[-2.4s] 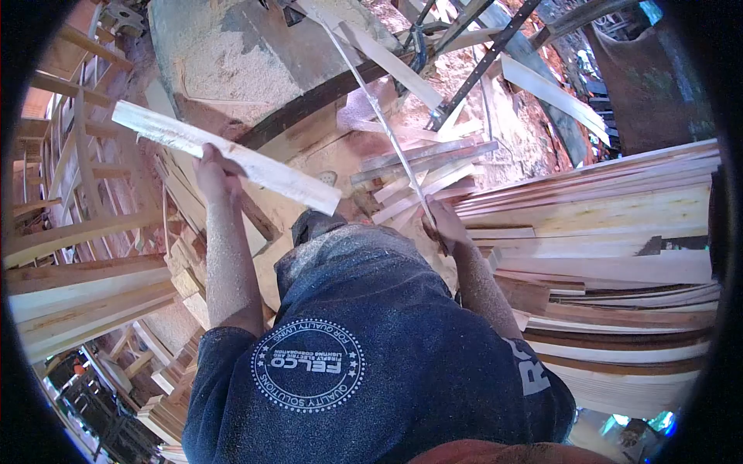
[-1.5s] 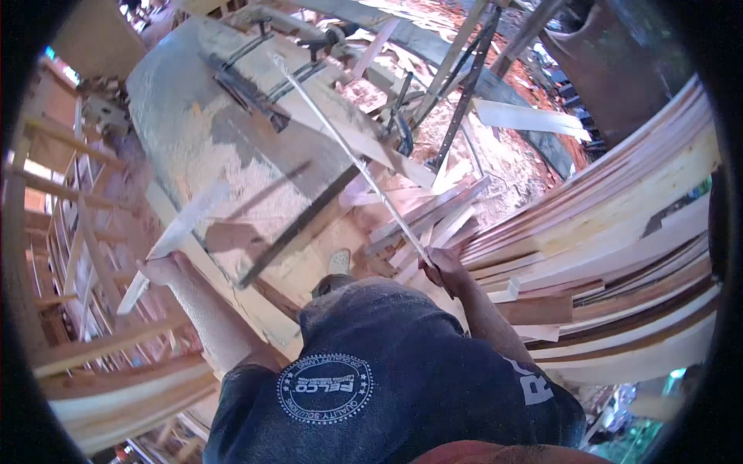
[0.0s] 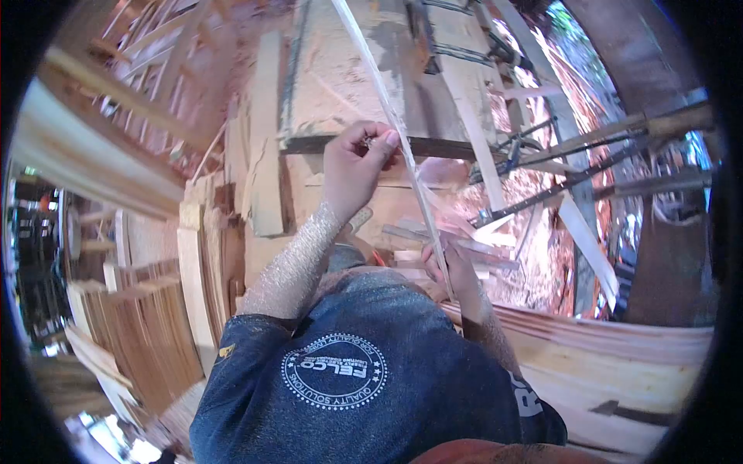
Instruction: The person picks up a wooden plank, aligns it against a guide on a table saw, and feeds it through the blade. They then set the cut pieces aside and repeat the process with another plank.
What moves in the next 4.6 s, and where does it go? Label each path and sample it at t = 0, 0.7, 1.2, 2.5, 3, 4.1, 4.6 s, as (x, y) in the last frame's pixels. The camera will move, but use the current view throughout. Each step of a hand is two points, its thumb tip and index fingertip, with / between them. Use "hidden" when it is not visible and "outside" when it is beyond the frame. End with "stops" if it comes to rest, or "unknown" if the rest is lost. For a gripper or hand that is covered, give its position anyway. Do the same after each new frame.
thin whitish wooden slat: (401, 133) (144, 305) (102, 403) hidden hidden hidden hidden
long yellowish wooden plank: (466, 232) (466, 232) (466, 232) (466, 232) (466, 232) (463, 234) (496, 269)
left hand: (391, 134)/(392, 136) (211, 324)/(187, 318) (97, 398)/(92, 394) (277, 305)/(276, 293) (414, 231)/(411, 224) (430, 218)/(438, 215) (455, 237)/(472, 234)
right hand: (442, 238)/(425, 259) (242, 358)/(237, 336) (219, 366)/(213, 349) (399, 343)/(407, 344) (405, 354)/(405, 358) (405, 334)/(403, 336) (438, 328)/(450, 325)

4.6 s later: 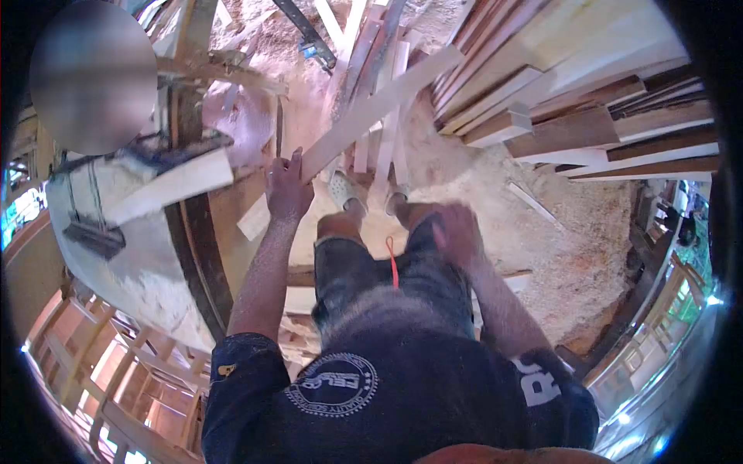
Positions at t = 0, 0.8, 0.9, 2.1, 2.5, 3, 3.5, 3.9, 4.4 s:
long yellowish wooden plank: (354, 125) (226, 327) (197, 333) (181, 315) (155, 303) (138, 281) (130, 278) (124, 275) (116, 270)
left hand: (303, 175)/(298, 148) (219, 326)/(209, 313) (193, 338)/(185, 331) (212, 301)/(208, 284) (140, 272)/(136, 262) (126, 256)/(125, 249) (125, 253)/(125, 244) (118, 253)/(119, 244) (115, 249)/(114, 243)
right hand: (437, 227)/(439, 207) (344, 291)/(327, 291) (296, 311)/(284, 320) (312, 323)/(293, 298) (257, 324)/(253, 298) (227, 299)/(233, 278) (215, 301)/(220, 281) (209, 294)/(213, 276) (194, 288)/(200, 268)

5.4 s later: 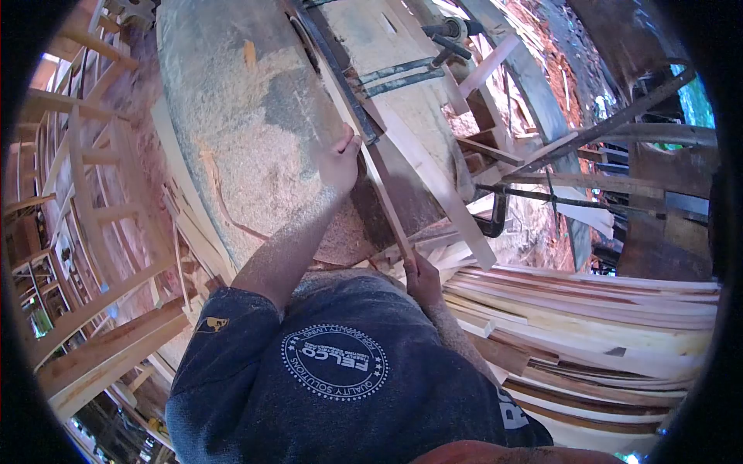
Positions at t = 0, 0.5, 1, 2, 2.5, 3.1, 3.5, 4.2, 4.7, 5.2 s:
long yellowish wooden plank: (360, 145) (356, 135) (351, 125) (350, 124) (346, 119) (342, 109) (356, 136) (342, 109) (339, 99) (335, 90)
left hand: (356, 138)/(350, 130) (349, 124)/(342, 115) (343, 113)/(338, 106) (333, 98)/(329, 92) (347, 123)/(353, 126) (341, 108)/(341, 104) (359, 151)/(354, 147) (341, 102)/(345, 102) (334, 92)/(339, 97) (349, 122)/(353, 124)
right hand: (408, 259)/(407, 250) (401, 246)/(400, 238) (398, 236)/(396, 228) (398, 238)/(400, 226) (392, 223)/(394, 213) (384, 202)/(384, 192) (402, 248)/(404, 237) (383, 200)/(384, 190) (377, 188)/(379, 178) (371, 173)/(375, 164)

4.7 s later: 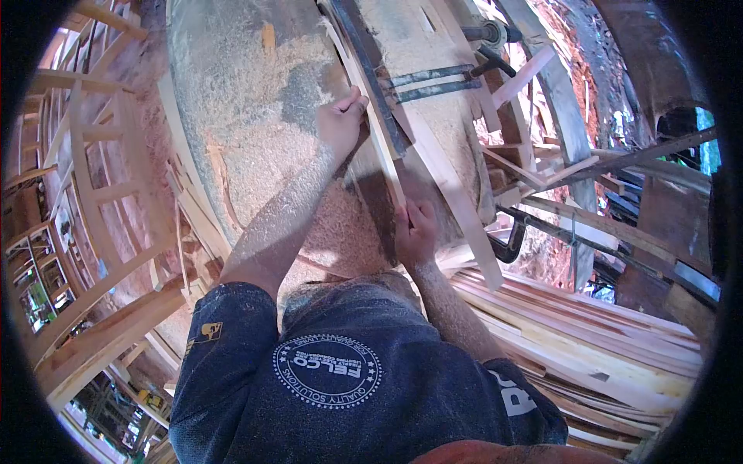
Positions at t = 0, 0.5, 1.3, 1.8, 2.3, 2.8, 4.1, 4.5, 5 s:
long yellowish wooden plank: (368, 104) (365, 94) (358, 78) (360, 68) (354, 67) (351, 68) (414, 256) (450, 262) (427, 233)
left hand: (364, 96)/(368, 100) (378, 132)/(381, 134) (361, 92)/(366, 105) (368, 113)/(374, 122) (362, 100)/(368, 107) (362, 94)/(367, 99) (423, 289)/(431, 283) (495, 325)/(504, 310) (439, 252)/(451, 240)
right hand: (400, 209)/(403, 196) (396, 191)/(401, 182) (383, 154)/(403, 134) (379, 144)/(403, 129) (365, 148)/(385, 119) (388, 165)/(388, 137) (444, 358)/(445, 354) (512, 351)/(529, 361) (422, 302)/(444, 289)

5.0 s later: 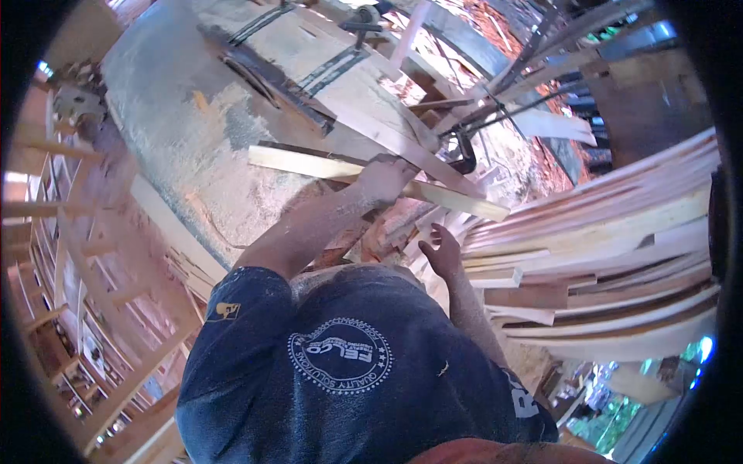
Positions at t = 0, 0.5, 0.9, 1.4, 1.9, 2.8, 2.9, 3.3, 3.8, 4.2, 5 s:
long yellowish wooden plank: (383, 180) (529, 112) (348, 123) (345, 163) (336, 156) (322, 140) (321, 139) (312, 132) (306, 126) (318, 137) (305, 123)
left hand: (402, 189)/(408, 175) (499, 122)/(505, 126) (328, 95)/(338, 90) (320, 141)/(305, 134) (304, 127)/(294, 124) (291, 116)/(282, 113) (289, 115)/(281, 113) (282, 108)/(276, 110) (276, 104)/(270, 103) (288, 114)/(282, 114) (298, 122)/(293, 121)
right hand: (418, 246)/(433, 227) (426, 209)/(441, 181) (424, 229)/(433, 210) (428, 248)/(429, 239) (413, 231)/(411, 218) (398, 220)/(395, 210) (396, 218)/(394, 208) (385, 208)/(385, 199) (378, 200)/(377, 194) (394, 213)/(392, 208) (370, 192)/(370, 187)

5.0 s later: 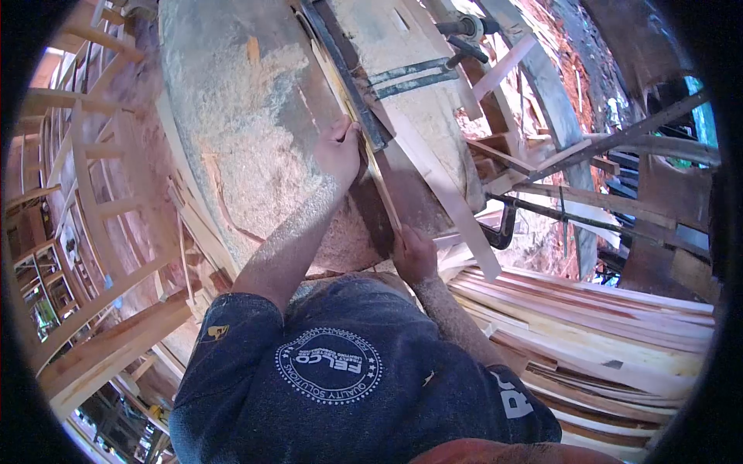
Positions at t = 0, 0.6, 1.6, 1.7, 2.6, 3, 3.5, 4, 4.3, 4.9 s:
long yellowish wooden plank: (360, 130) (351, 113) (359, 130) (355, 117) (346, 101) (344, 98) (388, 201) (418, 281) (433, 277) (456, 293)
thin yellowish wooden offcut: hidden hidden hidden hidden hidden hidden hidden (403, 268) (363, 286) (222, 285)
left hand: (353, 125)/(347, 119) (345, 107)/(338, 101) (366, 149)/(361, 140) (359, 135)/(356, 129) (350, 119)/(344, 109) (347, 112)/(342, 105) (398, 219)/(387, 217) (418, 275)/(401, 271) (361, 283)/(357, 283) (211, 296)/(216, 288)
right hand: (397, 235)/(399, 230) (390, 215)/(393, 216) (396, 230)/(399, 229) (391, 217)/(393, 213) (383, 199)/(387, 200) (385, 195)/(386, 193) (423, 290)/(424, 286) (439, 333)/(437, 316) (452, 323)/(448, 325) (467, 342)/(455, 348)

